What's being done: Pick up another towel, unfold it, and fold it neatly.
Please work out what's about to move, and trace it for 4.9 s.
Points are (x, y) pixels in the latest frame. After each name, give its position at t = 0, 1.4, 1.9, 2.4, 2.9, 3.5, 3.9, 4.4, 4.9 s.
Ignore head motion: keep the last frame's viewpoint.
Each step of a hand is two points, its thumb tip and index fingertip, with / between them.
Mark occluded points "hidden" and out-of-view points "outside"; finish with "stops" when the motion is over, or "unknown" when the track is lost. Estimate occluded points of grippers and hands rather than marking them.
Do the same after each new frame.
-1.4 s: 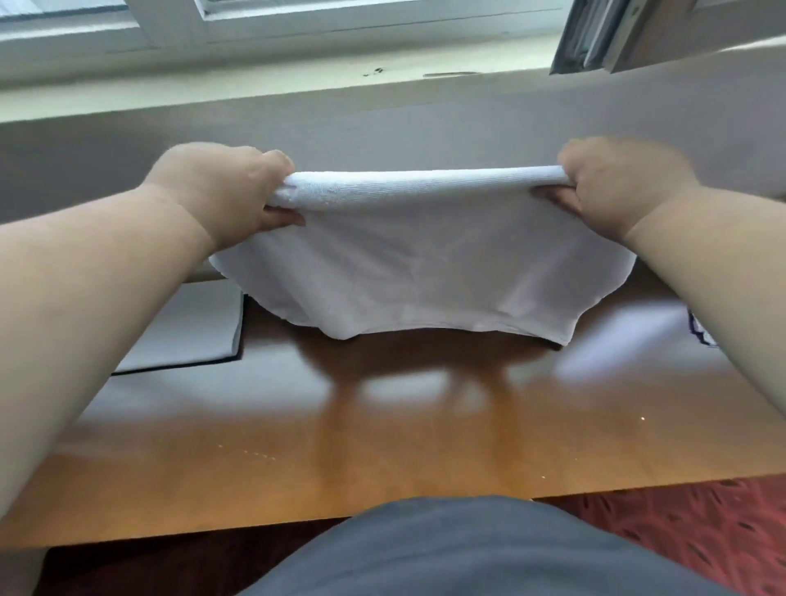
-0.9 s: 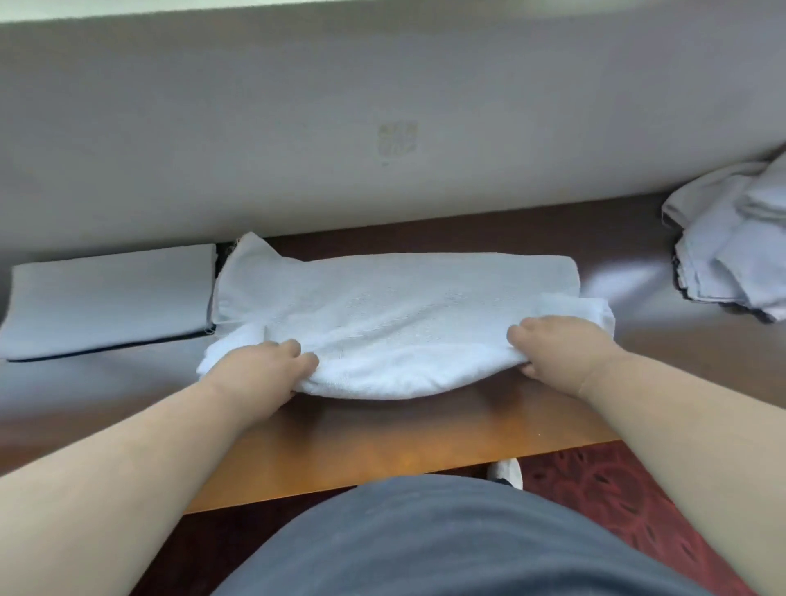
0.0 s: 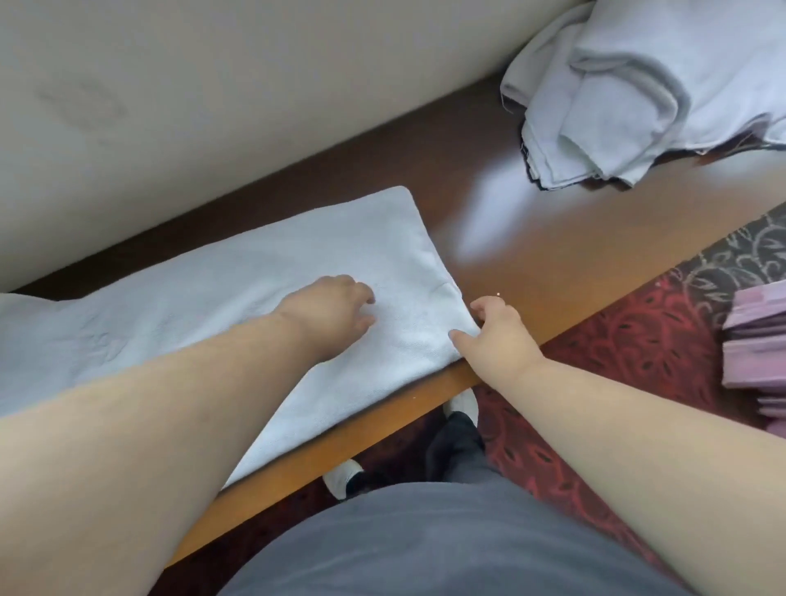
white towel with embossed lettering: (209, 307) (228, 319) (237, 317) (248, 308) (298, 341) (298, 341) (258, 369) (276, 327) (274, 335)
left hand: (372, 310)/(372, 296) (390, 259)/(363, 204) (408, 242)/(363, 180) (406, 228)/(372, 189) (293, 272)/(262, 240) (168, 376)/(131, 358) (81, 473)/(49, 480) (94, 483)/(56, 487) (86, 431)/(59, 437)
right hand: (453, 329)/(471, 303) (399, 193)/(418, 197) (394, 166)/(394, 157) (397, 142)/(396, 143) (318, 205)/(313, 181) (233, 285)/(256, 256) (54, 353)/(5, 348) (62, 327)/(100, 303) (43, 313)/(48, 287)

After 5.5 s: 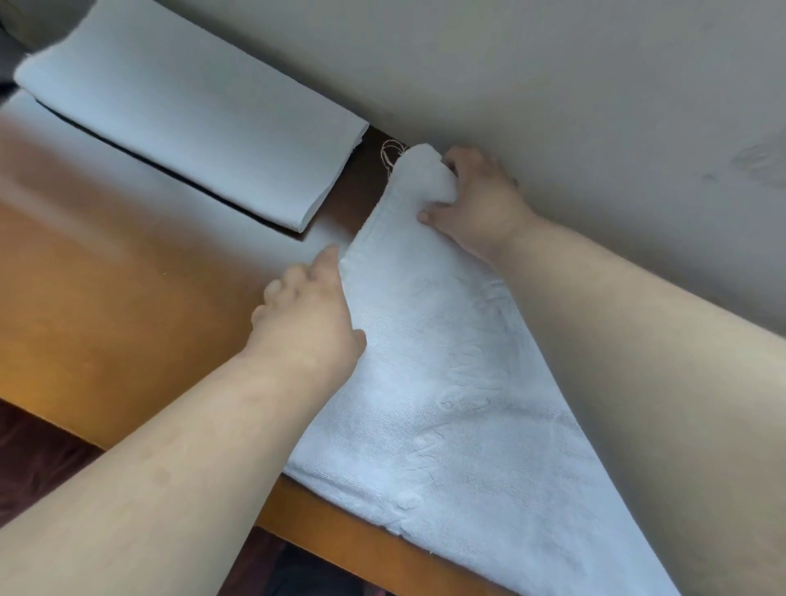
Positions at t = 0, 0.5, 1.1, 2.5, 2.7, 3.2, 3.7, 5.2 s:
white towel with embossed lettering: (553, 430) (561, 432) (545, 432) (528, 412) (535, 412) (535, 412) (546, 414) (555, 411)
left hand: (362, 327)/(325, 247) (482, 240)/(477, 203) (461, 217)/(459, 207) (501, 256)/(501, 221) (499, 258)/(485, 209) (492, 221)/(452, 168) (445, 172)/(438, 170) (473, 187)/(454, 160)
right hand: (419, 210)/(440, 165) (506, 248)/(529, 245) (496, 250)/(508, 222) (633, 318)/(637, 309) (654, 315)/(650, 313) (603, 306)/(618, 283) (588, 272)/(597, 274) (610, 360)/(605, 336)

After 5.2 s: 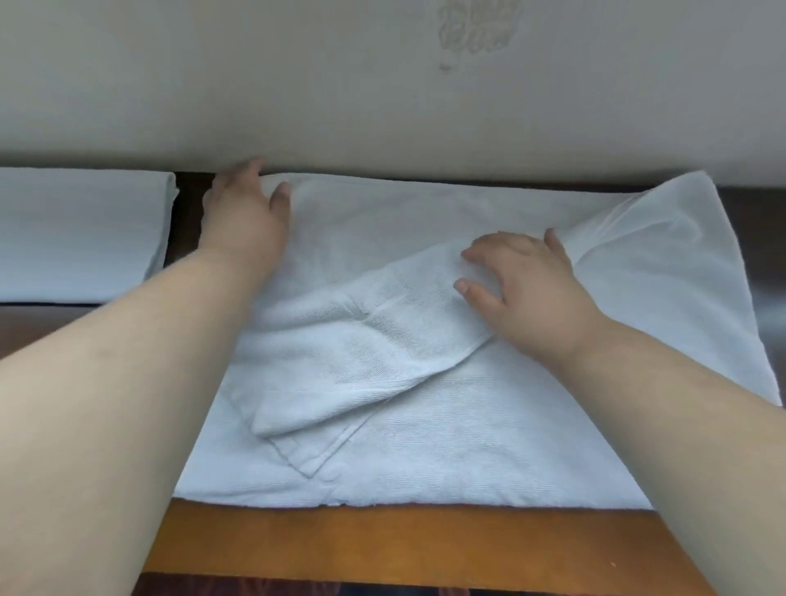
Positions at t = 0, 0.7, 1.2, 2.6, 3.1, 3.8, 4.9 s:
white towel with embossed lettering: (467, 344) (436, 378) (431, 368) (443, 354) (428, 369) (429, 347) (453, 333)
left hand: (283, 182)/(262, 166) (280, 194)/(274, 191) (289, 303)/(286, 296) (232, 198)/(227, 207) (252, 211)/(258, 178) (327, 277)/(306, 207) (261, 374)/(251, 358)
right hand: (461, 278)/(465, 256) (391, 245)/(397, 217) (391, 262)/(388, 249) (345, 206)/(345, 200) (331, 203)/(308, 194) (543, 209)/(535, 201) (254, 387)/(277, 356)

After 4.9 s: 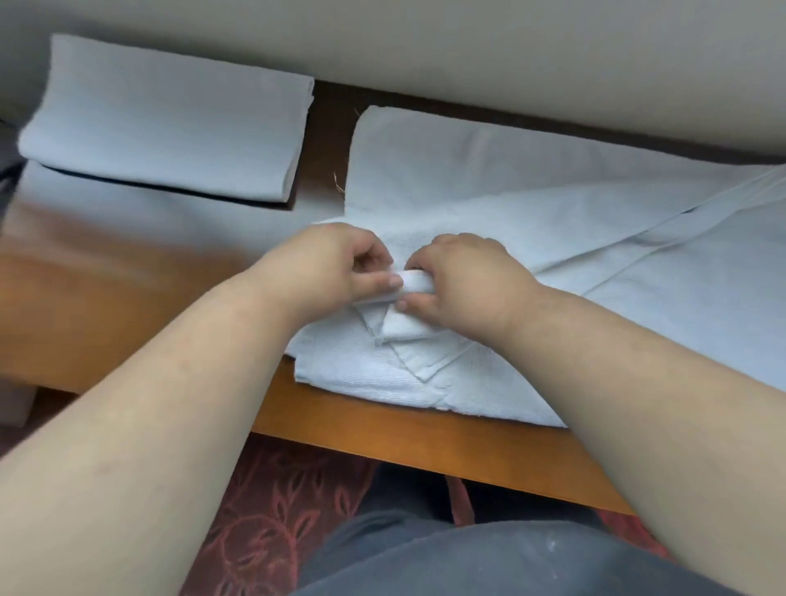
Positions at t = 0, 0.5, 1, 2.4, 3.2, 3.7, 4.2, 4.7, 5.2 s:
white towel with embossed lettering: (571, 276) (519, 284) (501, 286) (518, 270) (505, 266) (528, 258) (548, 250) (544, 269) (544, 269)
left hand: (401, 282)/(389, 267) (337, 172)/(344, 173) (337, 189)/(333, 194) (324, 221)/(310, 186) (367, 77)/(363, 89) (382, 113)/(354, 111) (377, 95)/(364, 98) (472, 182)/(482, 152) (456, 210)/(405, 145)
right hand: (392, 293)/(405, 272) (419, 86)/(424, 79) (403, 86)/(404, 85) (419, 105)/(396, 96) (516, 260)/(533, 215) (643, 167)/(662, 138) (680, 154)/(677, 141) (651, 193)/(668, 165) (678, 263)/(733, 217)

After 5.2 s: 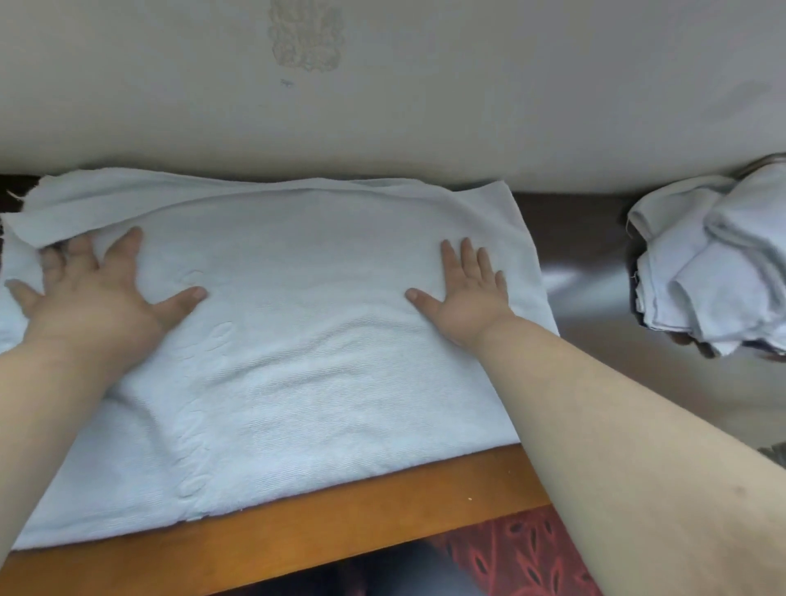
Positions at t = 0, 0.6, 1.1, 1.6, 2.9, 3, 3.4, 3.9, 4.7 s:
white towel with embossed lettering: (276, 338) (297, 343) (349, 335) (378, 304) (234, 492) (240, 488) (173, 390) (258, 389) (365, 343)
left hand: (198, 287)/(124, 230) (556, 390)/(561, 348) (584, 401)/(578, 352) (423, 348)/(423, 311) outside (9, 524)/(11, 500) outside/(5, 530) (61, 530)/(20, 542) (216, 445)/(188, 389)
right hand: (410, 291)/(445, 243) (502, 194)/(505, 199) (534, 193)/(533, 189) (457, 252)/(457, 220) (29, 544)/(22, 530) (52, 544)/(41, 530) (23, 540)/(16, 536) (9, 511)/outside (248, 389)/(241, 338)

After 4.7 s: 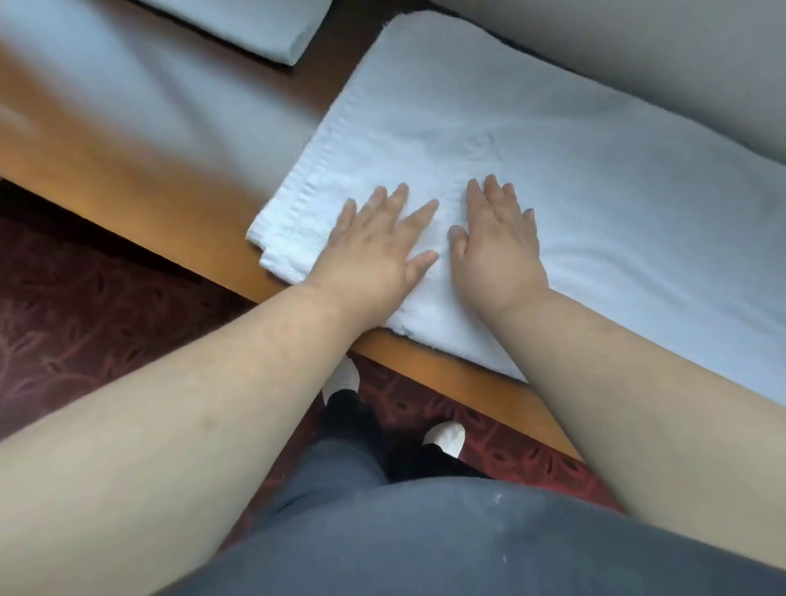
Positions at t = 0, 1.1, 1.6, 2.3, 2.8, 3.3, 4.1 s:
white towel with embossed lettering: (589, 240) (762, 220) (782, 181) (774, 179) outside (631, 201) (446, 173)
left hand: (423, 249)/(420, 197) outside outside outside outside outside (380, 48)/(424, 7)
right hand: (461, 225)/(474, 182) outside outside outside outside (530, 351)/(551, 340) (272, 245)/(284, 261)

